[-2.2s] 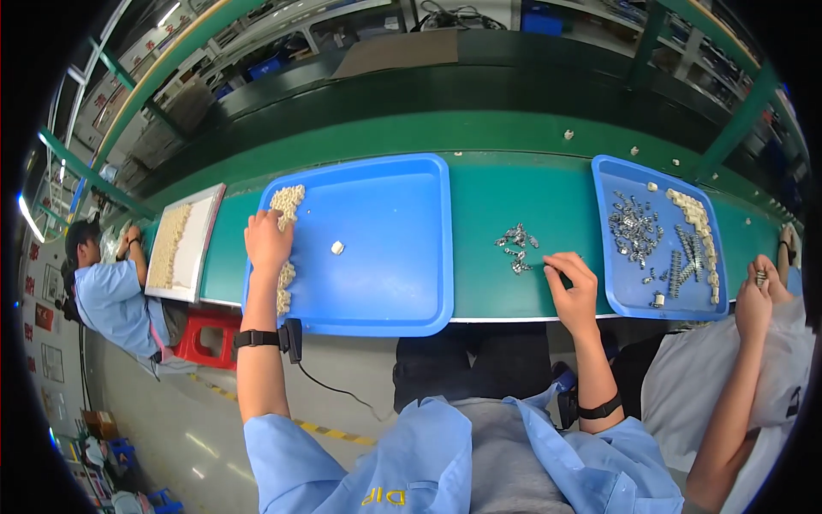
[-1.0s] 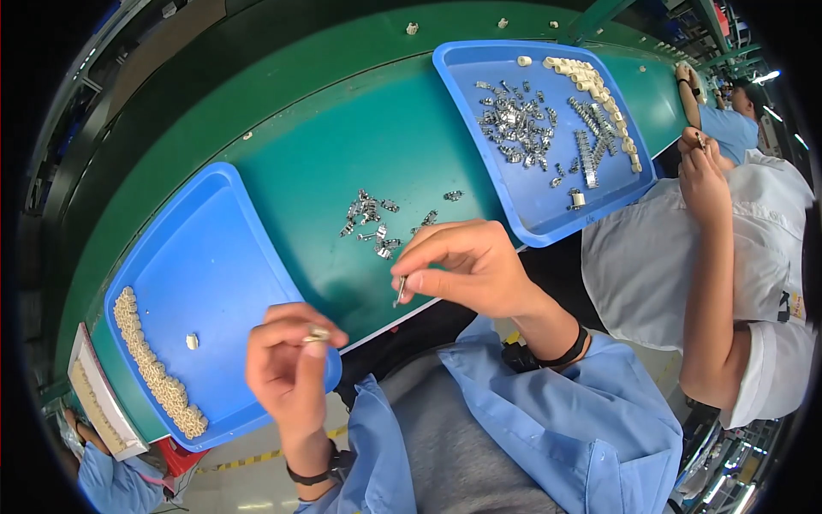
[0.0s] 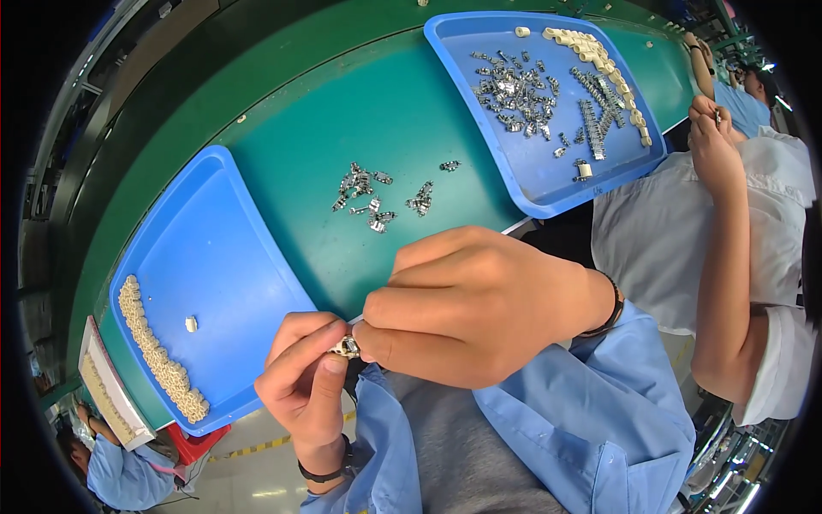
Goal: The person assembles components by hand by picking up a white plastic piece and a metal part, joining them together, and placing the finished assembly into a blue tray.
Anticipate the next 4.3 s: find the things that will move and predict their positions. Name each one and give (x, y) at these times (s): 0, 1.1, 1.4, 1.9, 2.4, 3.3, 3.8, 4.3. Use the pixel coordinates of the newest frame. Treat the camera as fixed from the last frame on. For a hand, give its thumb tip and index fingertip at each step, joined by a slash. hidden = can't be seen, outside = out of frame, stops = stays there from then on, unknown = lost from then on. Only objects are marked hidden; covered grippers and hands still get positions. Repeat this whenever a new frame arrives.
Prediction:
white plastic piece: (343, 347) (320, 27) outside stops
small metal clip: (351, 346) (321, 39) (322, 30) hidden hidden hidden hidden hidden
white plastic piece: hidden hidden hidden hidden hidden (126, 313) (291, 347) (320, 340)
small metal clip: hidden hidden hidden hidden hidden (363, 260) (332, 331) (346, 344)
left hand: (339, 361)/(334, 323) (322, 46)/(314, 39) (301, 42)/(282, 23) (141, 320)/(135, 322) (138, 319)/(133, 319) (136, 319)/(131, 313) (299, 357)/(280, 330) (313, 353)/(307, 320)
right hand: (396, 342)/(388, 326) (404, 219)/(400, 208) (408, 205)/(405, 196) (415, 200)/(411, 192) (399, 215)/(389, 206) (371, 262)/(367, 251) (353, 324)/(333, 313) (368, 337)/(380, 323)

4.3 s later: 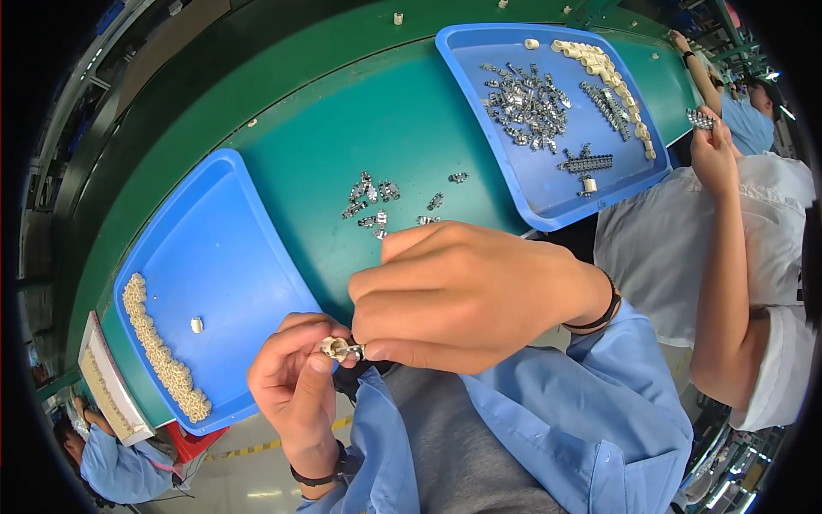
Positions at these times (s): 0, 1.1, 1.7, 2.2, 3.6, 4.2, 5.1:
white plastic piece: (334, 347) (342, 338) (329, 41) (451, 4) stops
small metal clip: (357, 351) hidden (322, 52) (352, 33) hidden hidden hidden
white plastic piece: hidden hidden hidden hidden (136, 321) (296, 343) (319, 376)
small metal clip: hidden hidden hidden hidden (379, 203) (354, 299) (343, 355)
left hand: (324, 358)/(319, 327) (343, 349)/(334, 319) (323, 61)/(320, 51) (343, 40)/(320, 8) (140, 306)/(135, 307) (291, 348)/(292, 325) (316, 378)/(328, 352)
right hand: (379, 345)/(391, 331) (364, 334)/(370, 323) (408, 241)/(401, 216) (399, 230)/(386, 210) (396, 206)/(392, 199) (370, 293)/(349, 281) (349, 374)/(333, 384)

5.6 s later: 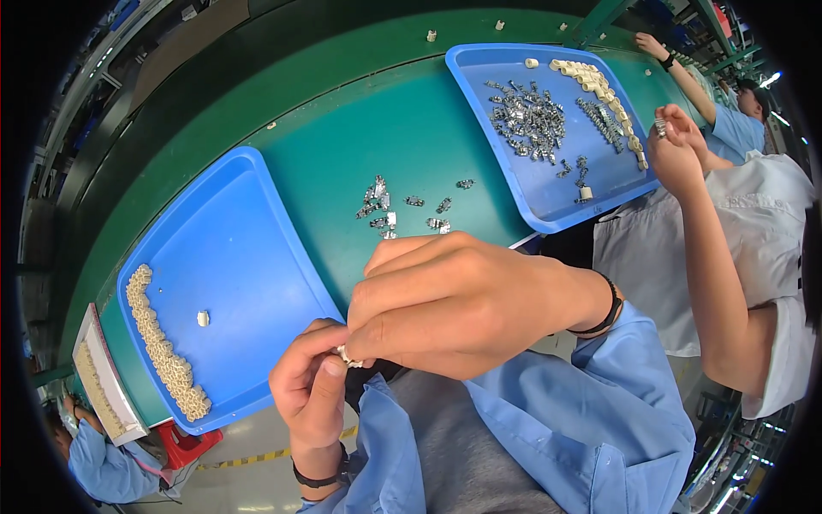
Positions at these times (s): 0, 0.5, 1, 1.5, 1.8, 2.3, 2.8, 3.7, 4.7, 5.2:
white plastic piece: (348, 356) (356, 358) (358, 360) (352, 303) (319, 99) (350, 57) (388, 41) stops
small metal clip: (358, 364) (365, 363) (366, 365) (357, 303) (323, 98) (352, 56) hidden hidden hidden hidden
small metal clip: hidden hidden hidden hidden hidden hidden hidden (412, 216) (396, 347) (391, 350)
left hand: (339, 365)/(350, 331) (342, 363)/(351, 333) (344, 360)/(355, 336) (342, 306)/(344, 282) (320, 105)/(318, 94) (354, 56)/(338, 46) (143, 276)/(137, 277) (152, 282)/(142, 282) (375, 357)/(366, 322) (379, 360)/(370, 323)
right hand: (380, 344)/(364, 353) (384, 347)/(365, 346) (387, 350)/(374, 350) (393, 282)/(374, 266) (429, 225)/(419, 206) (440, 225)/(434, 215) (447, 207)/(433, 197) (427, 223)/(416, 212) (407, 354)/(389, 324) (408, 354)/(394, 328)

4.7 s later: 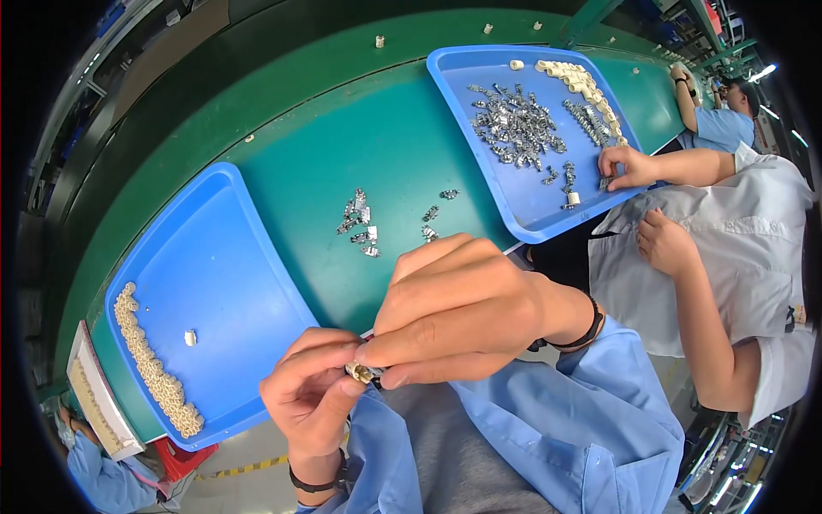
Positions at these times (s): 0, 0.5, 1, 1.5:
white plastic piece: (360, 373) (363, 373) (367, 344) (347, 261)
small metal clip: (376, 375) (372, 376) (370, 345) (351, 263)
left hand: (358, 381)/(347, 346) (363, 383)/(350, 347) (362, 357)/(362, 325) (343, 269)/(346, 241)
right hand: (389, 381)/(368, 354) (390, 379)/(374, 356) (385, 340)/(352, 312) (396, 279)/(374, 230)

